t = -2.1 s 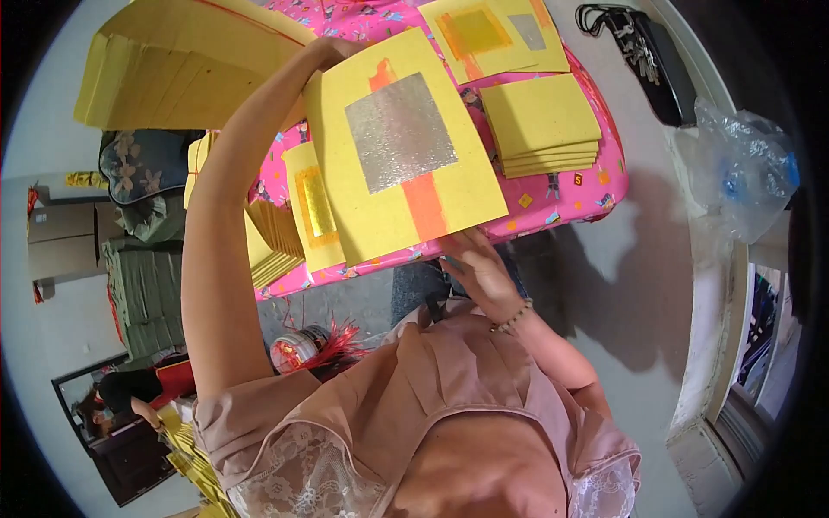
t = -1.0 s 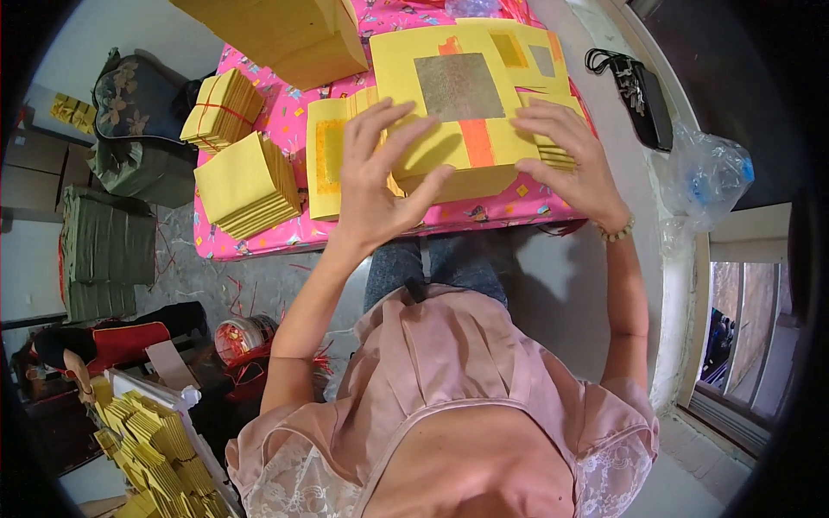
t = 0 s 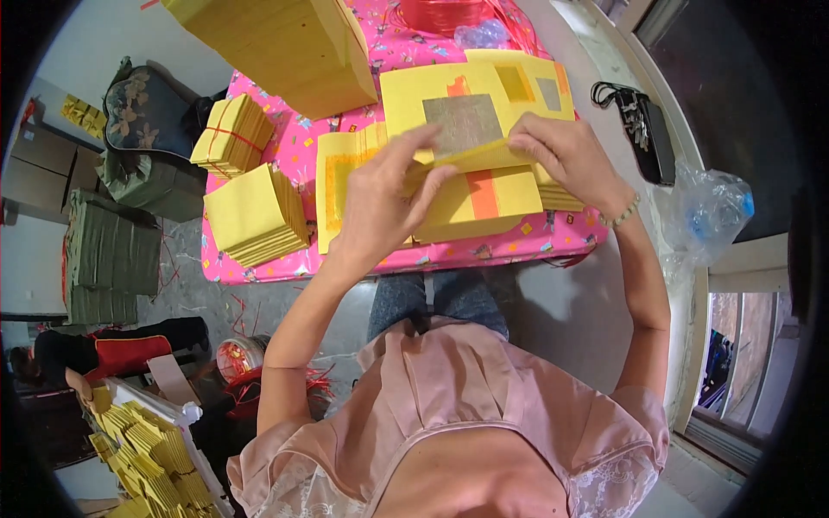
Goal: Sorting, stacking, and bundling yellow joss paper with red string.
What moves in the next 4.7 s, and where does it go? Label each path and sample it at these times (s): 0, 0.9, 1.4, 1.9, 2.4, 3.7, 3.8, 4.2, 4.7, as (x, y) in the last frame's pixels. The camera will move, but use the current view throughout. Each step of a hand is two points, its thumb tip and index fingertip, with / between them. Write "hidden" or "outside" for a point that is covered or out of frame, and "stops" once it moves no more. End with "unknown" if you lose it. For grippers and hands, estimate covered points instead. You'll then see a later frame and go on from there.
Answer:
batch of yellow joss paper sheets: (460, 129) (446, 92) (449, 101) (441, 86) (443, 90) (563, 134) (552, 142) (543, 161) (548, 165)
left hand: (448, 179)/(436, 132) (475, 151)/(464, 90) unknown
right hand: (514, 144)/(524, 142) (435, 63)/(441, 67) (437, 71)/(441, 71) (479, 158)/(467, 105) (477, 172)/(466, 115) (591, 142)/(585, 132) (579, 150)/(579, 139) (567, 166)/(570, 155) (574, 169)/(584, 143)

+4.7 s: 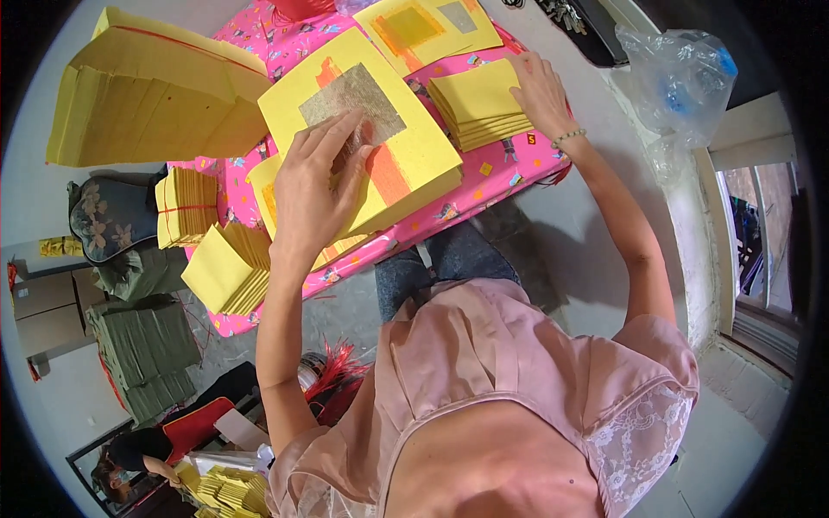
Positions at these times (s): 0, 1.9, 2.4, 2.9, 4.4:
batch of yellow joss paper sheets: (482, 93) (471, 72) stops
batch of yellow joss paper sheets: hidden (350, 125) (338, 116) (319, 87) (321, 87)
left hand: (366, 151)/(360, 116) (364, 211)/(357, 199) (345, 189)/(342, 182) (379, 169)/(356, 113) (373, 137)/(341, 82)
right hand: (516, 84)/(514, 54) (432, 158)/(436, 146) (419, 155)/(411, 125) (340, 44)/(337, 31) (350, 91)/(330, 68)

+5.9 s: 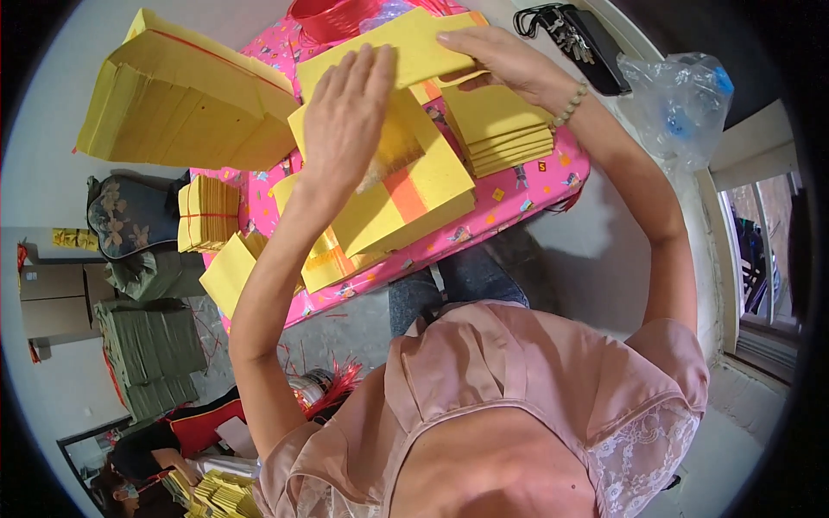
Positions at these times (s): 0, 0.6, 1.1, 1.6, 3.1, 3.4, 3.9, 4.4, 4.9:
batch of yellow joss paper sheets: (395, 60) (503, 108) (510, 119) (489, 105) stops
batch of yellow joss paper sheets: hidden hidden hidden hidden (372, 149) (371, 145) (349, 127) (357, 107) (367, 111)
left hand: (376, 88)/(390, 47) (472, 124)/(474, 102) (478, 152)/(484, 149) (480, 120)/(489, 100) (391, 228)/(384, 207) (393, 223)/(383, 205) (368, 188)/(358, 148) (395, 159)/(361, 103) unknown
right hand: (441, 35)/(436, 38) (533, 100)/(532, 94) (532, 109)/(533, 87) (495, 137)/(483, 110) (446, 183)/(450, 179) (445, 178)/(449, 175) (410, 130)/(403, 102) (370, 70)/(373, 58) (346, 87)/(347, 81)

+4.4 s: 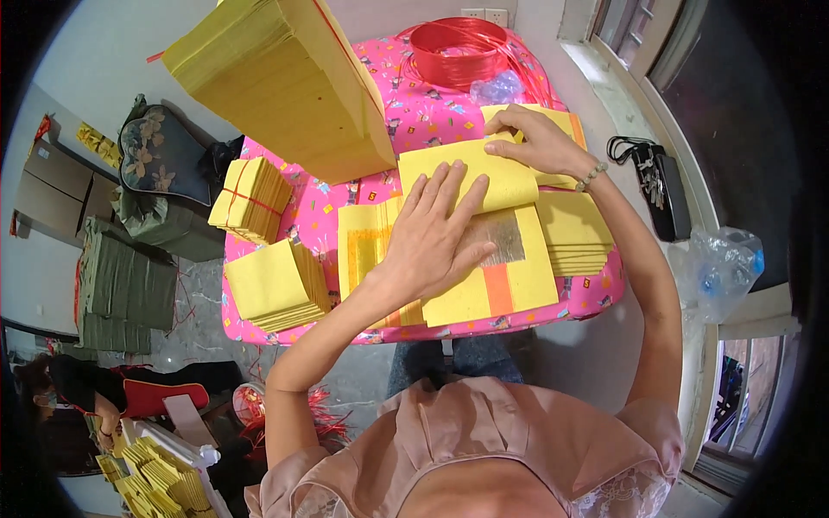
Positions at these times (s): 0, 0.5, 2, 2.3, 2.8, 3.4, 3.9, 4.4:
batch of yellow joss paper sheets: (469, 177) (469, 180) (466, 178) (463, 173) (469, 160) (515, 208) (570, 242) (597, 234)
right hand: (490, 146)/(493, 133) (462, 150)/(461, 143) (494, 263)/(490, 197) (496, 236)/(487, 188) (513, 196)/(531, 180) (560, 230)/(553, 197) (587, 253)/(586, 217) (595, 267)/(590, 227)

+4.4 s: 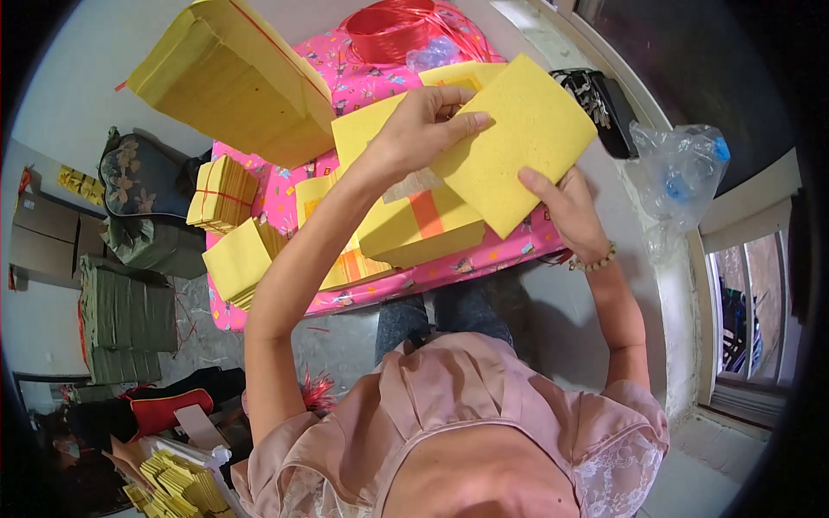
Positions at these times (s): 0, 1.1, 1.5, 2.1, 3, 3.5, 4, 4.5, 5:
batch of yellow joss paper sheets: (513, 142) (503, 140) (506, 163) (507, 169) (506, 141) stops
left hand: (490, 120)/(489, 113) (488, 116)/(482, 109) (489, 143)/(484, 131) (501, 147)/(489, 140) (477, 190)/(469, 164) (408, 247)/(403, 209) (408, 244)/(400, 209) (406, 239)/(402, 212) (406, 237)/(402, 211)
right hand: (522, 176)/(515, 145) (531, 148)/(522, 162) (531, 165)/(524, 186) (526, 147)/(540, 141) (510, 162)/(524, 140) (479, 224)/(466, 181) (475, 215)/(467, 188) (469, 205)/(470, 200) (468, 202)/(471, 200)

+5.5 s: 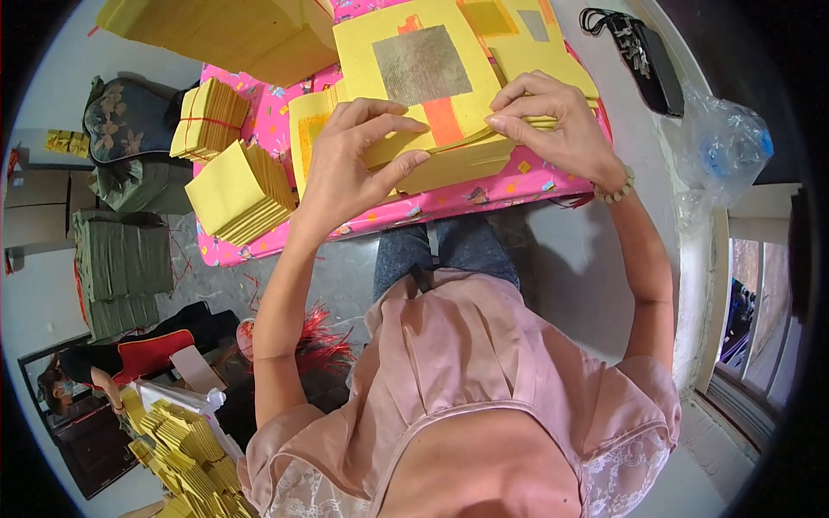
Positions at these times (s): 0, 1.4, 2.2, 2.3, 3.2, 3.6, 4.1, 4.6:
batch of yellow joss paper sheets: (420, 75) (404, 28) (411, 40) (411, 41) (403, 36) (400, 34) (419, 17) (549, 54)
left hand: (421, 157)/(415, 127) (441, 93)/(432, 35) (446, 83)/(421, 25) (447, 83)/(422, 26) (444, 96)/(423, 35) (435, 85)/(412, 33) (407, 37)/(421, 8) (536, 78)/(552, 39)
right hand: (498, 123)/(499, 123) outside/(458, 6) (399, 13)/(398, 13) (399, 13)/(398, 13) (462, 99)/(441, 63) (458, 60)/(444, 35) (459, 21)/(455, 6) (581, 58)/(574, 50)

